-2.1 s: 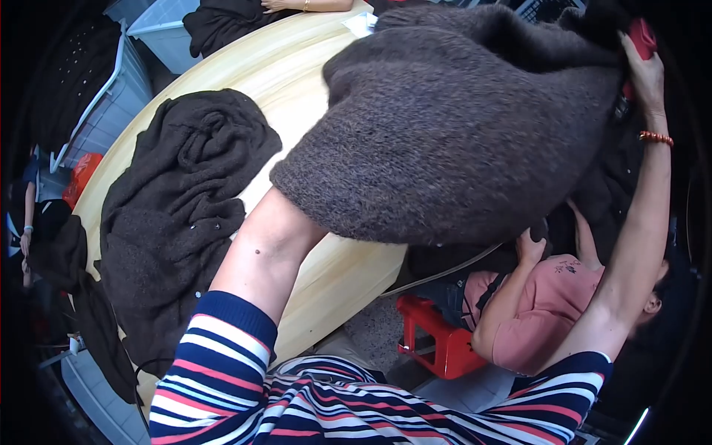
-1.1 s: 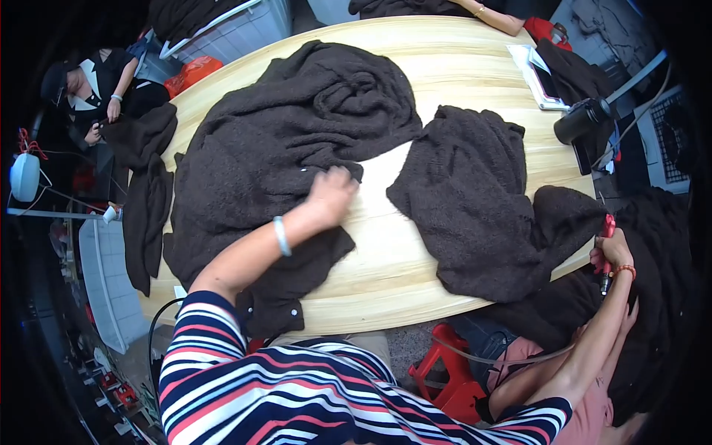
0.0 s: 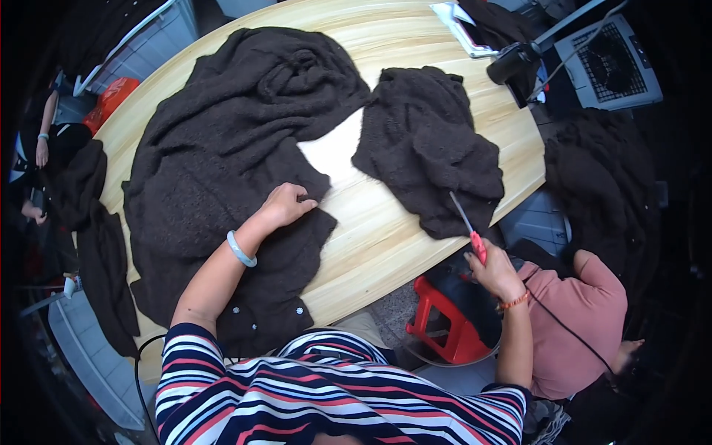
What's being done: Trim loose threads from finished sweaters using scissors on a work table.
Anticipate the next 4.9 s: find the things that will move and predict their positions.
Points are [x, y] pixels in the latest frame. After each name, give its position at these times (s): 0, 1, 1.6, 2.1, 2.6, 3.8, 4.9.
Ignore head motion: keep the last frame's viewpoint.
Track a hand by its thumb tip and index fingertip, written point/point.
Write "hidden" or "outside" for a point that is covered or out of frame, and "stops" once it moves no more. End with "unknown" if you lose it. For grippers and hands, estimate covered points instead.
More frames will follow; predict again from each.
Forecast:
red-handled corded trimming tool: [476, 240] [367, 265] [353, 262] [365, 254] [379, 259] [373, 268] [361, 263]
dark brown knit sweater: [234, 150] [242, 149] [251, 142] [259, 139] [256, 154] [266, 150] [249, 167]
left hand: [312, 203]/[305, 199] [318, 214]/[320, 197] [314, 209]/[305, 200] [322, 191]/[323, 197] [281, 244]/[277, 216] [304, 254]/[297, 242] [319, 216]/[312, 194]
right hand: [468, 256]/[472, 244] [364, 277]/[369, 261] [356, 275]/[358, 267] [367, 263]/[369, 257] [377, 269]/[378, 255] [373, 277]/[374, 266] [367, 272]/[370, 265]

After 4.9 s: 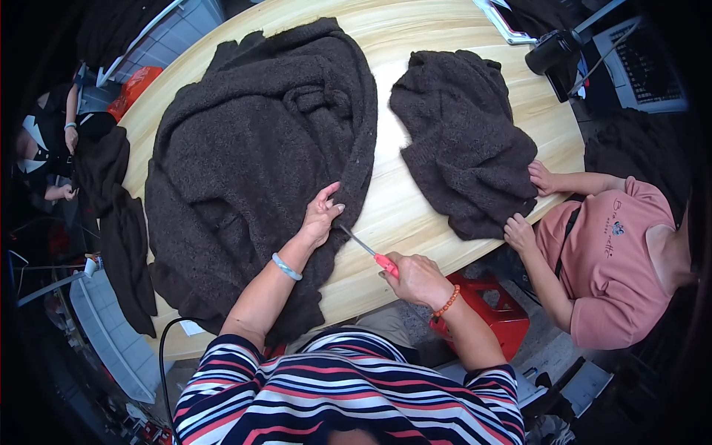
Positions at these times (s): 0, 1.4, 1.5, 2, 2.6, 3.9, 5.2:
red-handled corded trimming tool: [383, 261] [405, 248] [409, 245] [413, 204] [405, 184] [407, 263] [538, 160]
dark brown knit sweater: [267, 156] [280, 138] [280, 135] [283, 123] [286, 124] [261, 160] [349, 334]
left hand: [344, 207]/[339, 184] [389, 168]/[394, 133] [394, 163]/[400, 128] [366, 148]/[369, 137] [360, 152]/[364, 131] [366, 198]/[364, 184] [591, 359]/[598, 350]
right hand: [387, 272]/[392, 264] [403, 256]/[410, 243] [406, 253]/[412, 239] [411, 214]/[416, 205] [405, 195]/[412, 194] [402, 274]/[406, 261] [381, 247]/[386, 233]

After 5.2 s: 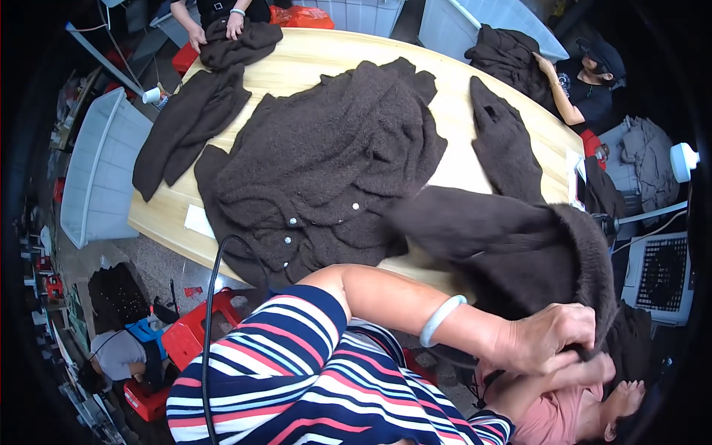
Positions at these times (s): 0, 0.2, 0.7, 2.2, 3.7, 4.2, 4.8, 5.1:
red-handled corded trimming tool: [551, 286] [569, 282] [415, 268] [384, 260] [390, 236] [370, 236] [384, 242] [390, 244]
dark brown knit sweater: [523, 250] [543, 267] [528, 274] stops
left hand: [568, 368]/[576, 357] [515, 347]/[519, 339] [357, 223]/[366, 210] [320, 215]/[322, 215] [328, 170]/[322, 163] [320, 177]/[321, 171] [287, 174]/[287, 171] [327, 179]/[329, 178]
right hand: [433, 273]/[441, 267] [544, 282]/[547, 284] [409, 276]/[416, 264] [379, 270]/[381, 256] [382, 244]/[386, 229] [364, 247]/[370, 235] [377, 250]/[381, 237] [383, 252]/[387, 238]

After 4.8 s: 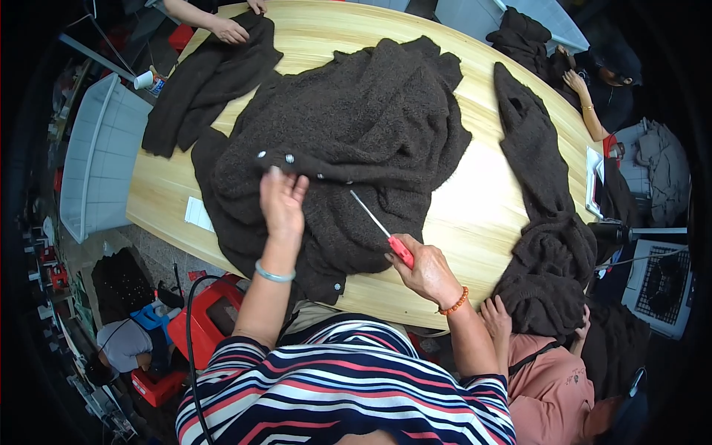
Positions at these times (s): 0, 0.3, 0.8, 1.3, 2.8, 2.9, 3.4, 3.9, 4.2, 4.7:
red-handled corded trimming tool: [397, 246] [403, 247] [403, 256] [390, 274] [410, 255] [404, 255] [400, 250] [399, 257] [385, 264] [369, 258]
dark brown knit sweater: [345, 133] [343, 133] [349, 134] [340, 141] [344, 139] [343, 139] [343, 141] [334, 146] stops
left hand: [287, 170]/[286, 165] [332, 174]/[334, 172] [316, 206]/[318, 206] [310, 203]/[314, 203] [347, 194]/[349, 191] [345, 196]/[347, 194] [345, 200]/[345, 198] [306, 218]/[309, 212] [306, 208]/[302, 207] [320, 214]/[320, 212]
right hand: [390, 256]/[394, 239] [396, 257]/[400, 240] [397, 266]/[398, 248] [387, 287]/[387, 268] [405, 266]/[410, 253] [401, 264]/[406, 253] [395, 261]/[401, 250] [395, 268]/[395, 251] [386, 274]/[382, 257] [373, 270]/[371, 254]

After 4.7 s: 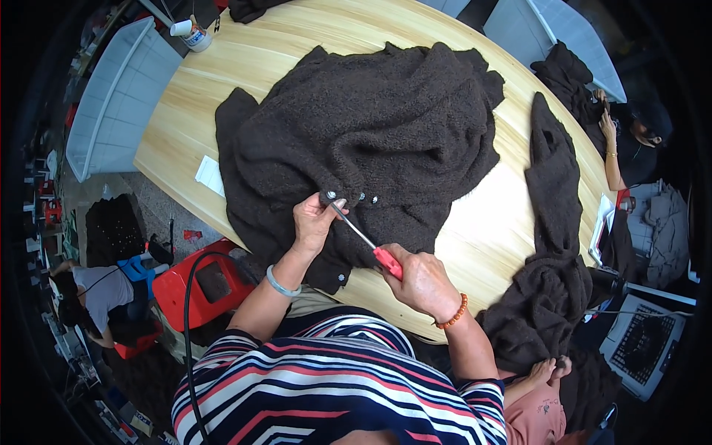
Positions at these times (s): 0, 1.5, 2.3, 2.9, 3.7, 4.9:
red-handled corded trimming tool: [384, 257] [431, 69] [485, 200] [425, 223] [481, 183] [452, 220]
dark brown knit sweater: [367, 136] [350, 140] [406, 148] [420, 155] [436, 160] [429, 154]
left hand: [341, 201]/[341, 199] [335, 198]/[337, 182] [362, 134]/[364, 128] [394, 202]/[396, 195] [421, 173]/[410, 154] [423, 134]/[420, 130]
right hand: [385, 269]/[386, 253] [407, 85]/[417, 66] [470, 207]/[482, 189] [422, 232]/[428, 215] [468, 182]/[467, 170] [444, 227]/[452, 211]

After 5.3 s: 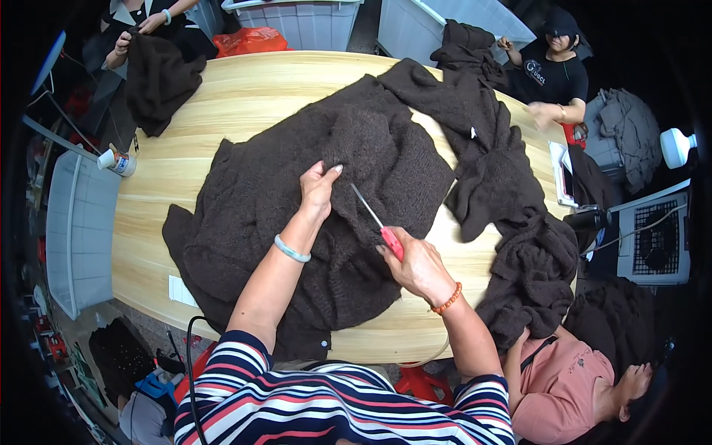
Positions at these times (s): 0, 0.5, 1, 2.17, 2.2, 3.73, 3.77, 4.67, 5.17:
red-handled corded trimming tool: [389, 238] [381, 238] [436, 283] [384, 267] [387, 267] [353, 262] [339, 256] [575, 211] [393, 255]
dark brown knit sweater: [356, 200] [356, 201] [354, 205] [127, 149] [142, 149] [160, 159] stops
dark brown knit sweater: hidden hidden hidden [311, 230] [311, 230] [291, 216] [289, 215] [301, 279] [309, 246]
left hand: [339, 167]/[340, 158] [340, 177]/[341, 168] [381, 266]/[396, 230] [110, 97]/[112, 94] [131, 104]/[130, 100] [229, 246]/[212, 229] [228, 244]/[214, 227] [110, 252]/[121, 236] [243, 235]/[236, 219]
right hand: [383, 248]/[389, 231] [377, 247]/[384, 237] [426, 289]/[429, 276] [376, 276]/[387, 273] [380, 276]/[388, 270] [345, 284]/[363, 264] [330, 281]/[350, 256] [542, 230]/[550, 199] [388, 266]/[393, 254]

